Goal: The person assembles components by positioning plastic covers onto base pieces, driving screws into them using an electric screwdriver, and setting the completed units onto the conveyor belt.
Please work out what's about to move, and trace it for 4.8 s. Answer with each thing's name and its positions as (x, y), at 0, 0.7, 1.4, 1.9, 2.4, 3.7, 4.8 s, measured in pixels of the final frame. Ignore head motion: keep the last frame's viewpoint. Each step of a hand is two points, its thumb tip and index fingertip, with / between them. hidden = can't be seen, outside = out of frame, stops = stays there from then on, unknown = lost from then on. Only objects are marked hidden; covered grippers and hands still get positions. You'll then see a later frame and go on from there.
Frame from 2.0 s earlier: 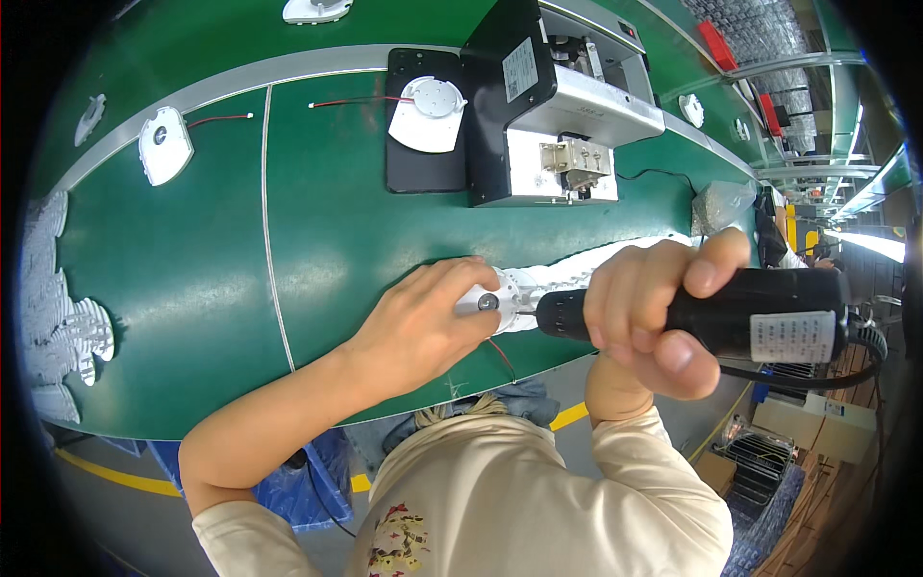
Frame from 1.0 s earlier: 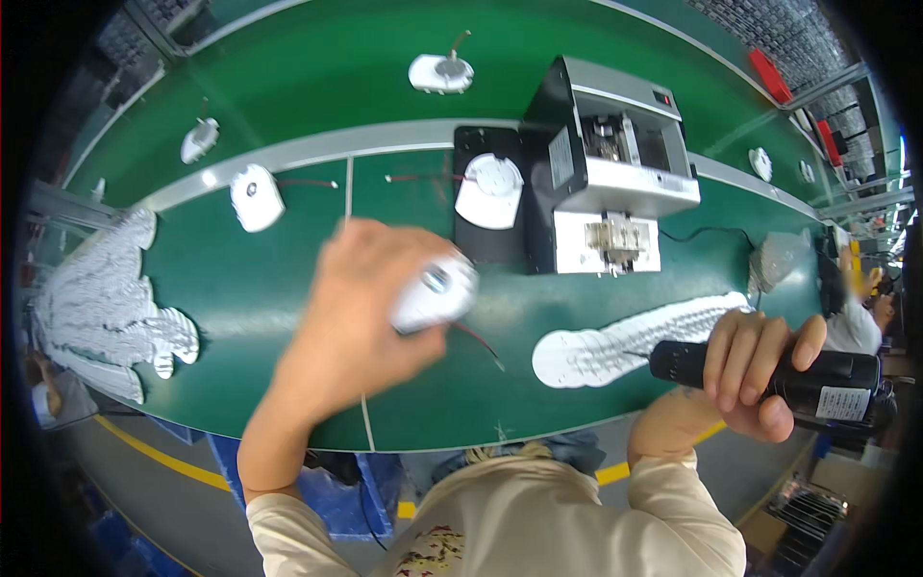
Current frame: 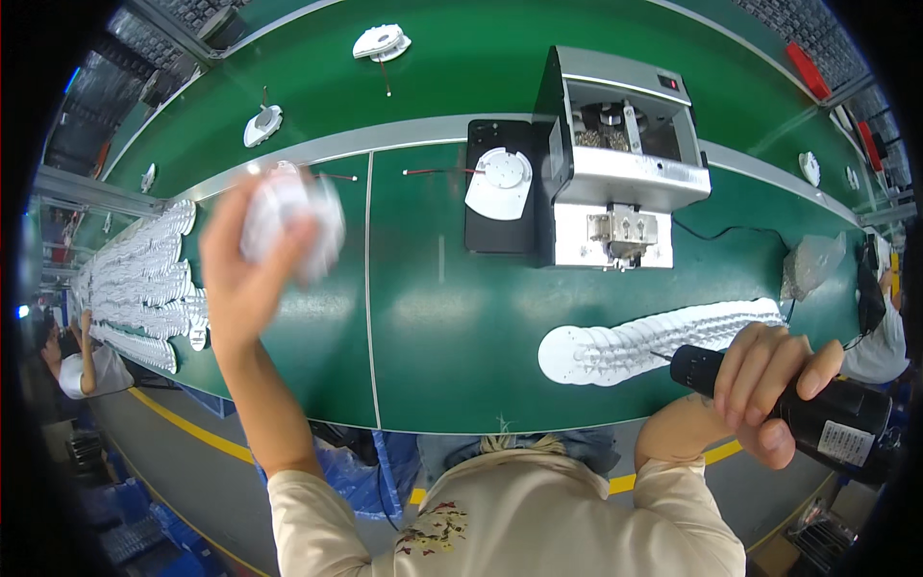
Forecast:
black electric screwdriver: (786, 404) (781, 408) (793, 381) (798, 220) (748, 373) (867, 250) (705, 374)
white plastic cover unit with red wire: (291, 224) (509, 354) (560, 354) (565, 357) stops
left hand: (307, 221)/(294, 179) (488, 381)/(513, 362) (544, 382)/(576, 371) (550, 384)/(571, 373) (552, 385)/(572, 377) (547, 388)/(567, 375) (551, 385)/(568, 370)
right hand: (753, 436)/(809, 382) (745, 446)/(809, 393) (777, 423)/(830, 356) (740, 184)/(758, 126) (718, 396)/(767, 299) unknown

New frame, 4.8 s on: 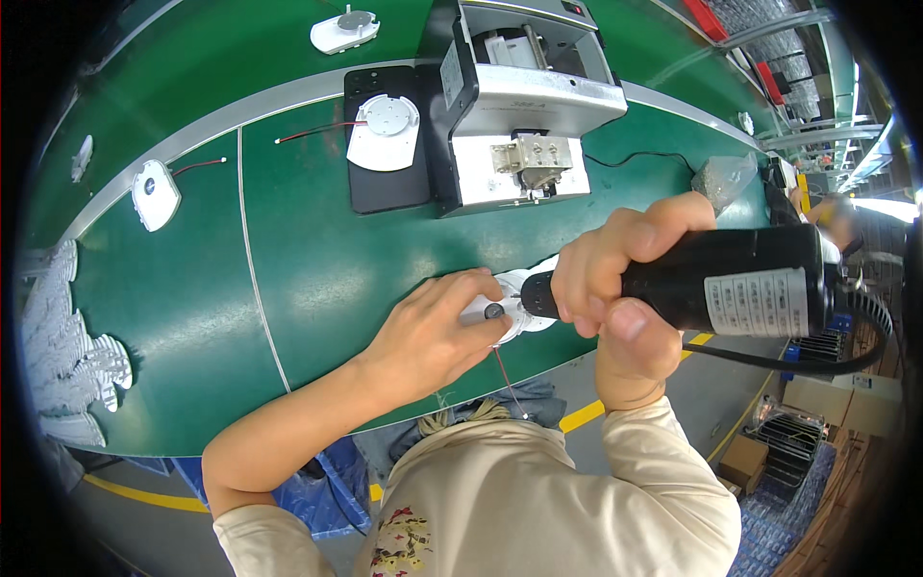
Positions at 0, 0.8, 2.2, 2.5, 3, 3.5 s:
black electric screwdriver: (685, 284) (677, 292) (676, 383) (702, 329) (777, 278) (766, 266)
white plastic cover unit with red wire: (493, 310) (494, 310) (499, 312) (491, 308) outside outside
white plastic cover unit with red wire: (345, 30) (345, 30) (345, 30) (345, 30) (345, 30) (550, 45)
left hand: (485, 342)/(501, 322) (485, 343)/(503, 323) (486, 349)/(507, 328) (475, 353)/(499, 317) (258, 29)/outside (537, 66)/(566, 52)
right hand: (613, 313)/(644, 226) (583, 329)/(614, 251) (600, 402)/(648, 348) (673, 387)/(709, 300) (754, 296)/(782, 252) (757, 288)/(777, 256)

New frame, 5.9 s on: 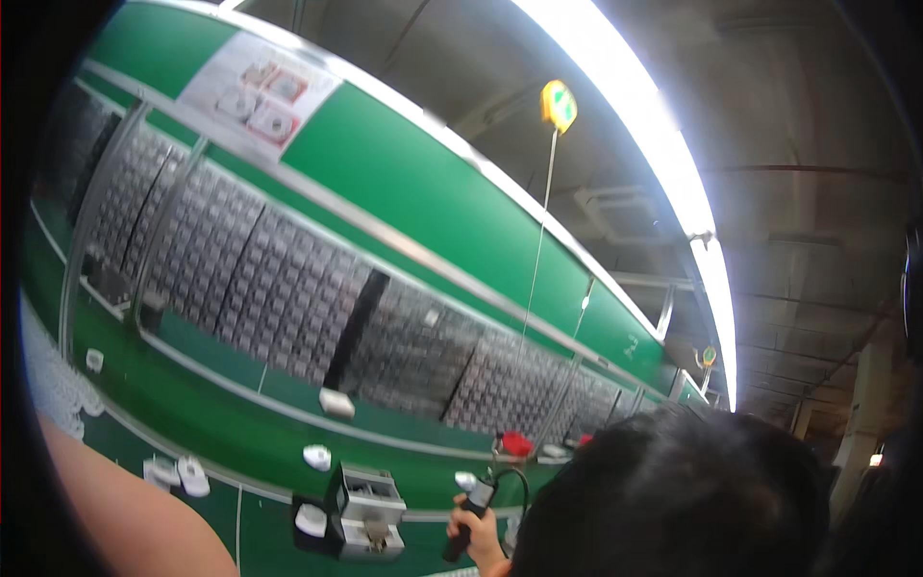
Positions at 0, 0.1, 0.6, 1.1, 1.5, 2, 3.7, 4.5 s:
black electric screwdriver: (470, 516) (469, 517) (471, 548) (452, 520) hidden hidden (405, 505) (405, 505)
left hand: (432, 557)/(442, 548) (439, 535)/(444, 524) outside unknown
right hand: (457, 514)/(458, 503) (456, 511)/(457, 498) (446, 540)/(449, 527) outside outside outside (752, 571)/(748, 574) (633, 573)/(626, 575)

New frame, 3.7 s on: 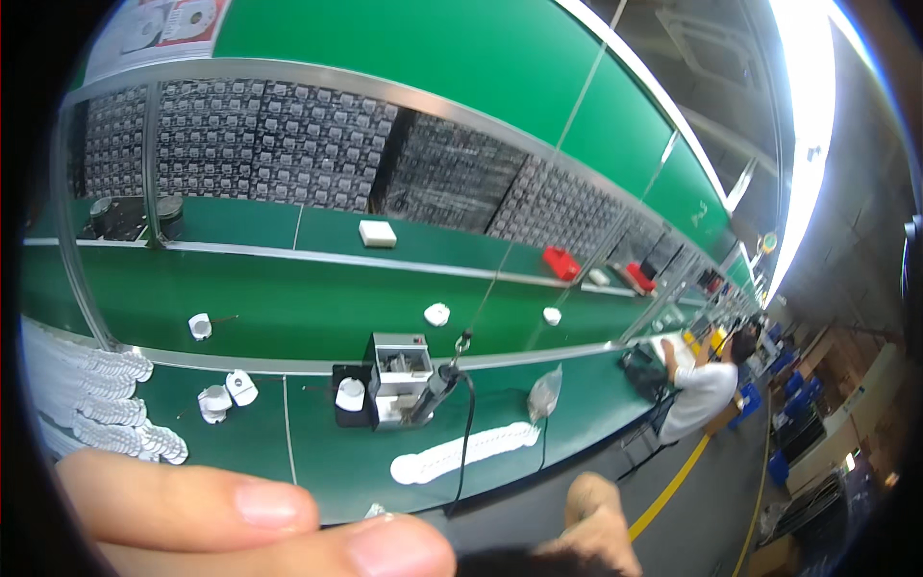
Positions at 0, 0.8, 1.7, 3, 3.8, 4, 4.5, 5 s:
black electric screwdriver: (434, 394) (434, 394) (438, 397) (503, 400) (490, 402) (483, 399) (453, 372) (444, 406)
white plastic cover unit with red wire: (200, 326) (200, 326) (200, 326) (368, 482) (404, 473) stops
left hand: outside (311, 571)/(290, 562) (223, 394)/(195, 357) (362, 501)/(376, 473) (401, 496)/(410, 486) (402, 495)/(410, 485) (408, 497)/(412, 490) (410, 496)/(417, 487)
right hand: outside (587, 555)/(582, 552) (418, 419)/(453, 390) (472, 423)/(486, 388) (485, 419)/(482, 382) (485, 410)/(482, 376) (434, 379)/(442, 350) (441, 417)/(453, 392)

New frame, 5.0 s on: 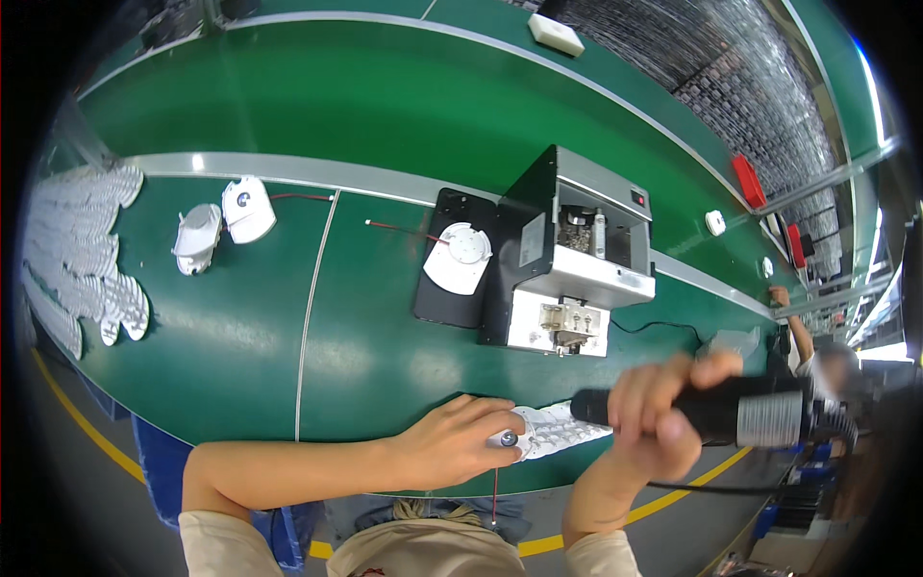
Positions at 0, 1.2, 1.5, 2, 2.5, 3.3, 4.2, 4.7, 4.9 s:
black electric screwdriver: (699, 411) (718, 333) (695, 344) (646, 478) (648, 478) (684, 460) (698, 447) (700, 445) (695, 436)
white plastic cover unit with red wire: (506, 436) (508, 434) (506, 434) (509, 437) (505, 431) (485, 110) stops
white plastic cover unit with red wire: (248, 209) (248, 209) (248, 209) (248, 209) (248, 209) (259, 198) (509, 434) stops
left hand: (498, 460)/(515, 452) (500, 461)/(518, 453) (497, 462)/(517, 454) (495, 465)/(515, 454) (484, 466)/(512, 446) (279, 230)/(252, 170) (498, 463)/(511, 452) stops
right hand: (664, 416)/(704, 362) (691, 329)/(730, 268) (665, 354)/(698, 301) (602, 488)/(646, 446) (598, 511)/(640, 463) (642, 476)/(673, 430) (653, 470)/(682, 426) (656, 464)/(688, 418) (652, 458)/(683, 406)

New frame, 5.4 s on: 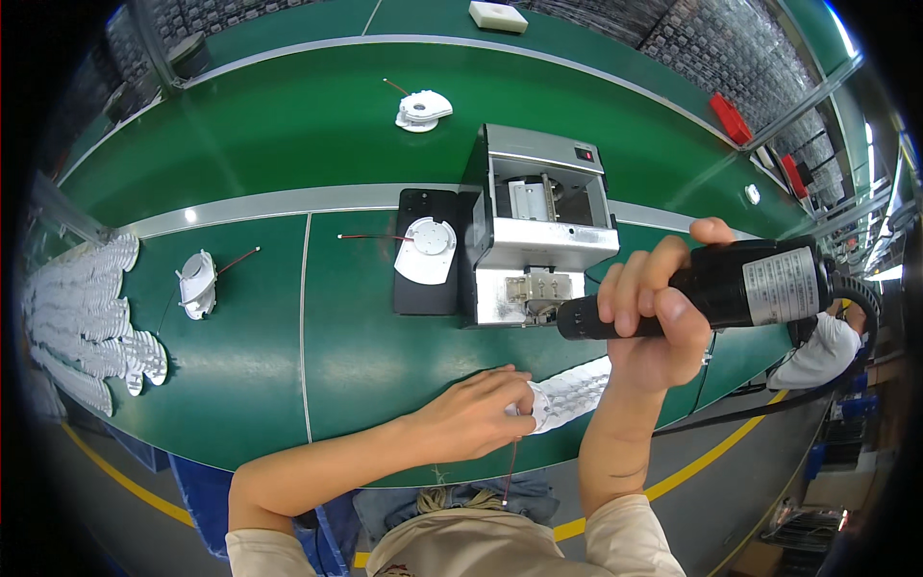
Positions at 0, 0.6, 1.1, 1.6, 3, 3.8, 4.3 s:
black electric screwdriver: (699, 293) (686, 296) (669, 284) (670, 395) (679, 265) (648, 441) (639, 452)
right hand: (670, 301)/(699, 211) (646, 297)/(681, 221) (624, 293)/(651, 226) (635, 415)/(672, 355) (642, 266)/(669, 193) (605, 459)/(645, 412) (588, 472)/(624, 428)

